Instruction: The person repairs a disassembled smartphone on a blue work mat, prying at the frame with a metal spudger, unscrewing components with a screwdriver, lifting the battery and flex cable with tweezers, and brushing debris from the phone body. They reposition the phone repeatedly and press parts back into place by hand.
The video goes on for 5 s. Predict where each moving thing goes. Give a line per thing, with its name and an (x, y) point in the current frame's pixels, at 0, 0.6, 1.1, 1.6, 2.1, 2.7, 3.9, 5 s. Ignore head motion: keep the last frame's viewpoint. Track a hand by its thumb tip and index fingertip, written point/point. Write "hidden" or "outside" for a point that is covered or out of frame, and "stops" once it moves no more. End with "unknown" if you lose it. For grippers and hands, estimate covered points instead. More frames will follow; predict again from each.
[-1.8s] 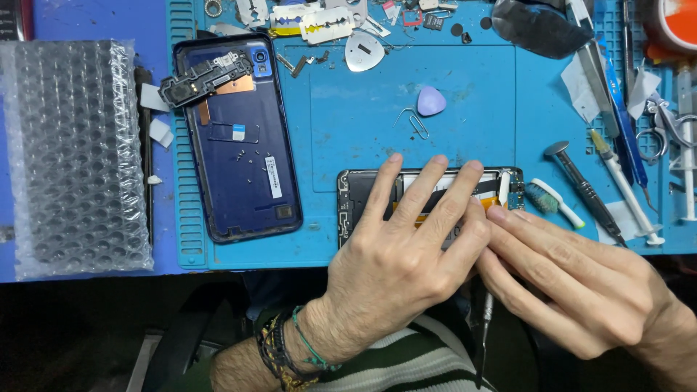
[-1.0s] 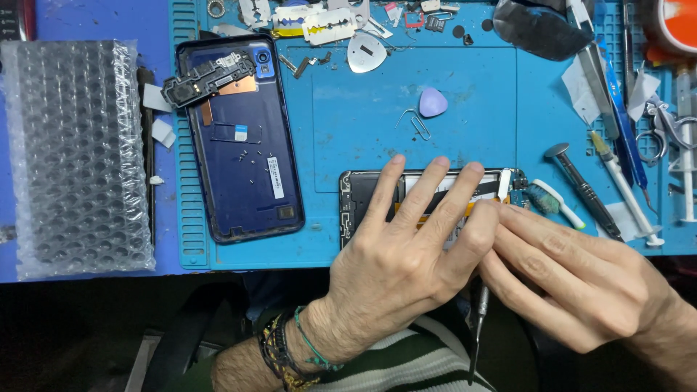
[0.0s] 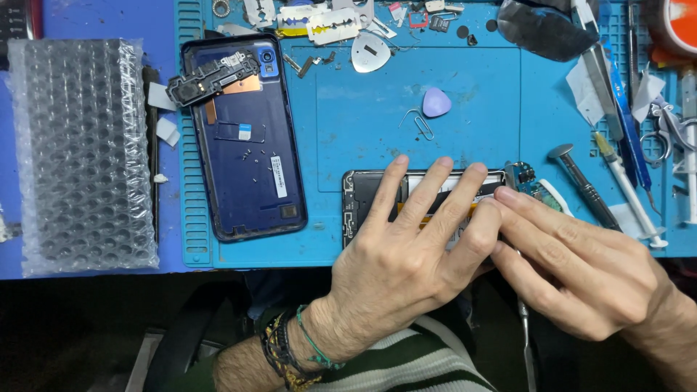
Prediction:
metal spudger: (521, 289) (498, 283) (512, 288) (665, 177) (592, 165) (592, 172) (610, 160) (600, 190)
small teal circuit board: (523, 181) (521, 184) (527, 185) (531, 191) (533, 183) (531, 186) (541, 192) (556, 180)
left hand: (490, 237)/(488, 200) (484, 235)/(486, 198) (486, 235)/(485, 201) (483, 253)/(485, 205) (487, 252)/(489, 200) (486, 253)/(495, 197) (512, 209)/(508, 212) (532, 198)/(531, 192)
right hand: (505, 249)/(500, 242) (504, 249)/(491, 240) (512, 253)/(492, 246) (605, 188)/(606, 164) (542, 202)/(546, 161) (532, 208)/(544, 163) (546, 185)/(552, 151) (552, 203)/(563, 142)

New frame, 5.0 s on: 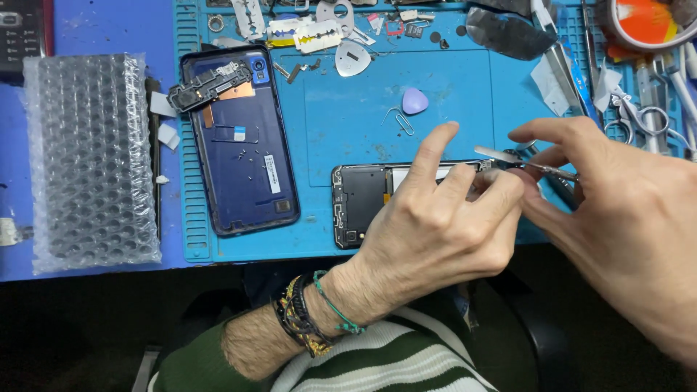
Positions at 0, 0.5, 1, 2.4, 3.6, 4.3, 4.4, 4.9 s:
metal spudger: (561, 174) (552, 180) (572, 161) (531, 175) (525, 180) (599, 180) (598, 176) (587, 170)
small teal circuit board: (516, 163) (512, 162) (516, 160) (509, 191) (508, 194) (508, 181) (505, 181) (517, 184)
left hand: (498, 182)/(498, 177) (494, 182)/(489, 188) (495, 186)/(485, 197) (485, 189)/(473, 207) (486, 194)/(478, 205) (483, 191)/(475, 207) (485, 191)/(481, 202) (481, 195)/(474, 203)
right hand: (521, 190)/(524, 133) (529, 198)/(528, 128) (524, 175)/(524, 130) (537, 184)/(516, 181) (544, 179)/(520, 184) (520, 206)/(522, 198) (519, 201)/(520, 197) (523, 200)/(523, 164)

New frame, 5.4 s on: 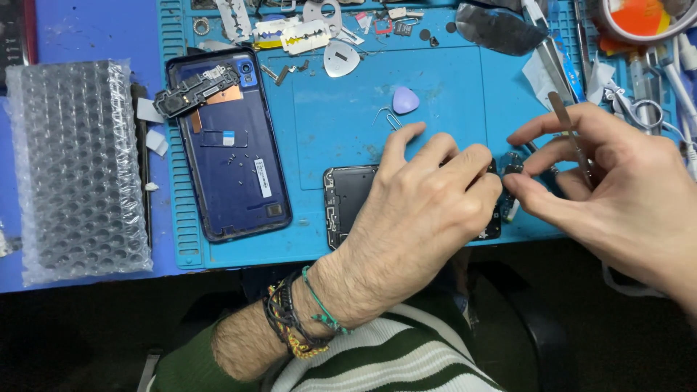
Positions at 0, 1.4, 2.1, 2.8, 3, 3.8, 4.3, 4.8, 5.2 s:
metal spudger: (584, 163) (559, 156) (683, 143) (628, 149) (613, 153) hidden hidden (604, 135) (601, 122)
small teal circuit board: (512, 180) (514, 164) (562, 156) (524, 161) (507, 163) (199, 137) (183, 78) (199, 80) (199, 80)
left hand: (481, 196)/(473, 196) (482, 187)/(473, 203) (473, 189)/(465, 205) (485, 217)/(474, 179) (502, 229)/(471, 164) (181, 165)/(161, 151) (161, 98)/(144, 85) (174, 158)/(159, 130) (387, 230)/(373, 177)
right hand: (520, 193)/(528, 146) (518, 182)/(530, 132) (575, 154)/(603, 95) (547, 160)/(553, 115) (531, 168)/(541, 125) (537, 157)/(534, 126) (552, 156)/(548, 129) (579, 144)/(566, 107) (612, 132)/(588, 102)

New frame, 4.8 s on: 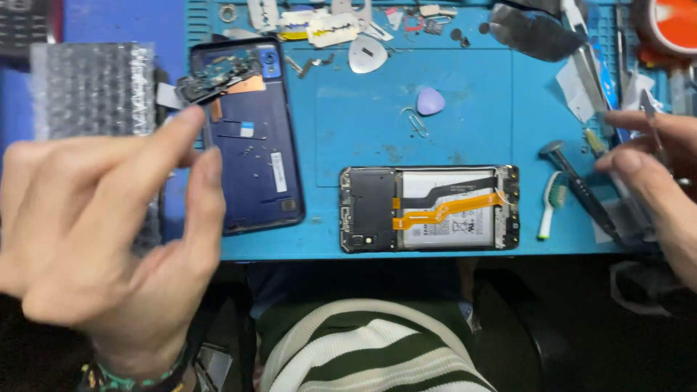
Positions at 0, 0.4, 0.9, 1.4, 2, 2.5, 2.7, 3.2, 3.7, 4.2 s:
metal spudger: (660, 147) (659, 133) (614, 140) (597, 140) (663, 114) stops
white and green toothbrush: (550, 205) (550, 205) (550, 205) (550, 205) (561, 200) (597, 206) (592, 215) (594, 193) (557, 189) (595, 178)
left hand: (202, 143)/(191, 114) (416, 232)/(407, 176) (450, 249)/(425, 154) (444, 248)/(430, 160) (452, 249)/(446, 155) (518, 248)/(541, 137) (513, 246)/(534, 139) (513, 258)/(574, 132) (509, 247)/(573, 138) (522, 253)/(565, 138)
right hand: (623, 153)/(612, 112) (663, 143)/(639, 109) (621, 153)/(614, 125) (616, 158)/(609, 131) (553, 233)/(582, 221) (602, 231)/(621, 208) (593, 240)/(596, 192) (595, 214)/(606, 194) (598, 215)/(566, 195) (615, 203)/(610, 185)

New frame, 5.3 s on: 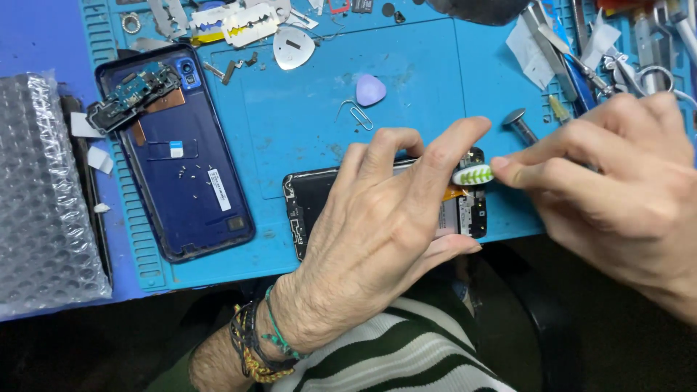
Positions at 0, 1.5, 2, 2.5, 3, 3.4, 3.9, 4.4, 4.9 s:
white and green toothbrush: (488, 172) (537, 161) (496, 199) (503, 179) (497, 187) (504, 179) (505, 177) (523, 164) (534, 148)
left hand: (471, 244)/(478, 124) (480, 242)/(475, 140) (472, 243)/(472, 139) (470, 245)/(472, 146) stops
right hand: (528, 168)/(505, 171) (597, 157)/(552, 161) (523, 196)/(501, 184) (539, 184)/(514, 168) (539, 198)/(506, 171) (541, 184)/(511, 160) (534, 187)/(515, 170) (557, 149)/(547, 152) (582, 157)/(554, 147)

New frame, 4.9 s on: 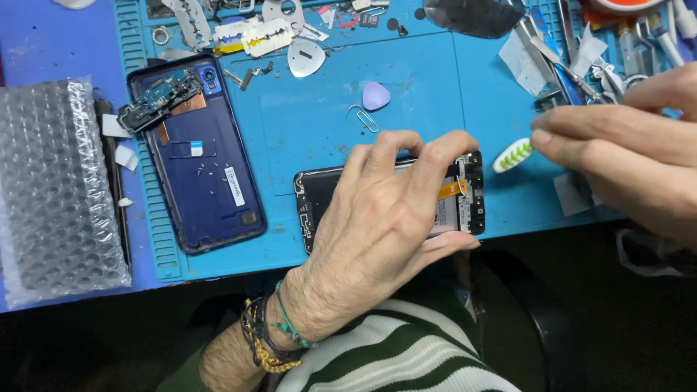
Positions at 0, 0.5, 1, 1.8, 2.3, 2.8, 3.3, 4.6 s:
white and green toothbrush: (525, 147) (478, 170) (534, 138) (511, 136) (495, 123) (495, 129) (495, 129) hidden
dark precision screwdriver: (528, 133) (528, 133) (528, 133) (528, 133) (528, 133) (549, 130) (540, 130) (317, 216)
left hand: (471, 243)/(470, 143) (467, 243)/(457, 149) (468, 247)/(455, 128) (277, 222)/(259, 209) (285, 229)/(267, 206) (298, 233)/(279, 206) (300, 240)/(277, 209) (306, 236)/(284, 206)
right hand: (572, 159)/(546, 150) (510, 161)/(494, 155) (574, 139)/(555, 141) (530, 145)/(552, 124) (535, 121)/(553, 101) (561, 124)/(597, 118) (601, 110)/(570, 40) (385, 150)/(434, 113)

